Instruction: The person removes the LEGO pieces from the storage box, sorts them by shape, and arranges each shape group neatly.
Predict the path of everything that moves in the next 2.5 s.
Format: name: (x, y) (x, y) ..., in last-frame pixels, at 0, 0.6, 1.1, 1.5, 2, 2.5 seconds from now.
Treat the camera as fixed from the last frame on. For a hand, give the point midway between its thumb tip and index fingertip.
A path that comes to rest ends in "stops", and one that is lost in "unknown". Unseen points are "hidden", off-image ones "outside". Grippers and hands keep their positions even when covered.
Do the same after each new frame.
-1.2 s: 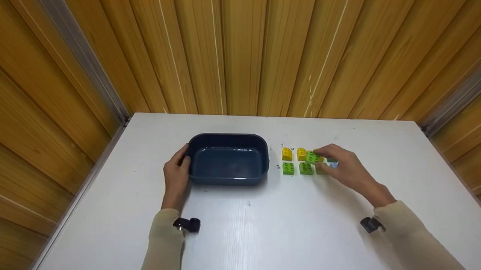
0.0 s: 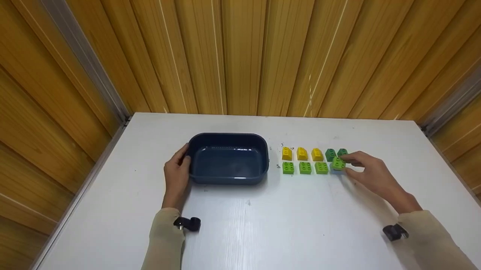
light green square LEGO brick: (338, 164) (347, 164) (351, 168) stops
right hand: (348, 168) (357, 168) (362, 171) (360, 172) stops

